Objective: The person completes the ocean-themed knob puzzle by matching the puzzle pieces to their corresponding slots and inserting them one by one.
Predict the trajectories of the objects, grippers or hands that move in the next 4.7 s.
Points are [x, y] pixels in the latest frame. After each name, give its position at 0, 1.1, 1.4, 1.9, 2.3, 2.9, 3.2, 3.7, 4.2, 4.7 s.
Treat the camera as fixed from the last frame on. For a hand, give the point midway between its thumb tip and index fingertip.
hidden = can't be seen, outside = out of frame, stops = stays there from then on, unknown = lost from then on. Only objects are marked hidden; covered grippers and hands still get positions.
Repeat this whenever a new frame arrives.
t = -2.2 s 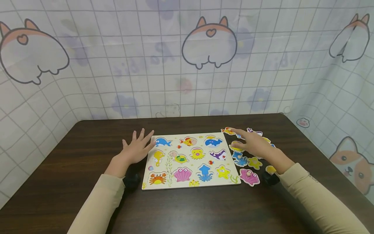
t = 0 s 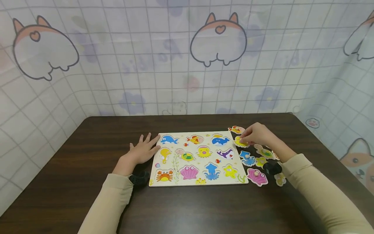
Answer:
round yellow sea creature puzzle piece: [241, 142] [213, 145] [206, 149] [204, 151] stops
right hand: [237, 140] [210, 143] [205, 145] [202, 148] [201, 149] [201, 150] [201, 149] [212, 138] [228, 122] [233, 125]

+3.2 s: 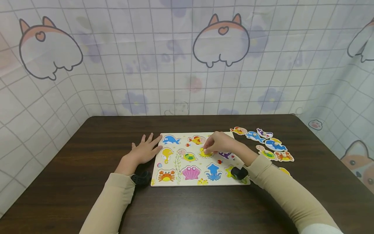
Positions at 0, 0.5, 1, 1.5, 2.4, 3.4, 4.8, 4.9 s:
orange and yellow fish puzzle piece: [238, 131] [238, 131] [238, 131] [238, 131] [238, 131] [235, 126] [209, 131] [207, 131]
right hand: [203, 150] [214, 139] [230, 123] [235, 126] [236, 130] [233, 125] [208, 130] [206, 130]

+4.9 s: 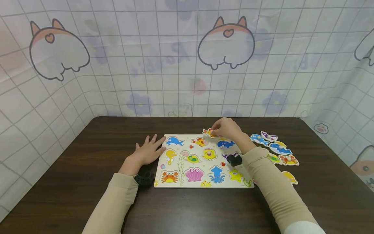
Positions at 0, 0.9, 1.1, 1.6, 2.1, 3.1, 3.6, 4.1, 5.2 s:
orange and yellow fish puzzle piece: [210, 133] [201, 141] stops
right hand: [210, 132] [201, 138] [200, 139] [199, 140] [199, 140] [208, 134] [221, 137] [234, 147] [248, 160]

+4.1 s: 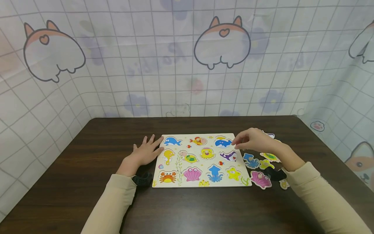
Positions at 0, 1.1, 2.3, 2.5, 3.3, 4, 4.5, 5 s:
blue squid puzzle piece: [251, 161] [251, 162] [248, 154] [244, 154] [228, 164] [218, 173] [216, 175] [215, 175]
right hand: [232, 146] [246, 159] [243, 153] [241, 153] [225, 161] [218, 169] [213, 170] [212, 171]

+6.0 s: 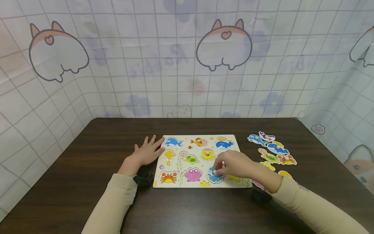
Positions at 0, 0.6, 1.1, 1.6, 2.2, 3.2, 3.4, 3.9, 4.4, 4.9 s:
right hand: [212, 171] [213, 172] [213, 172] [215, 169] [225, 150] [250, 132] [252, 134] [254, 137] [253, 137] [251, 133]

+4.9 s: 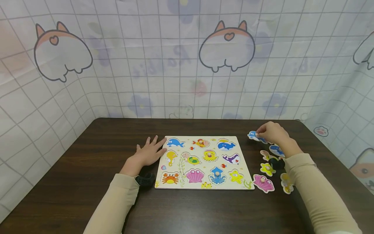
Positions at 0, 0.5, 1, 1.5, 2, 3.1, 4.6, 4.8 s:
blue dolphin puzzle piece: [257, 136] [249, 133] [236, 131] [220, 131] [207, 132] [182, 137] [175, 142] [174, 142]
right hand: [253, 134] [245, 130] [233, 128] [219, 128] [206, 130] [182, 136] [174, 140] [174, 139]

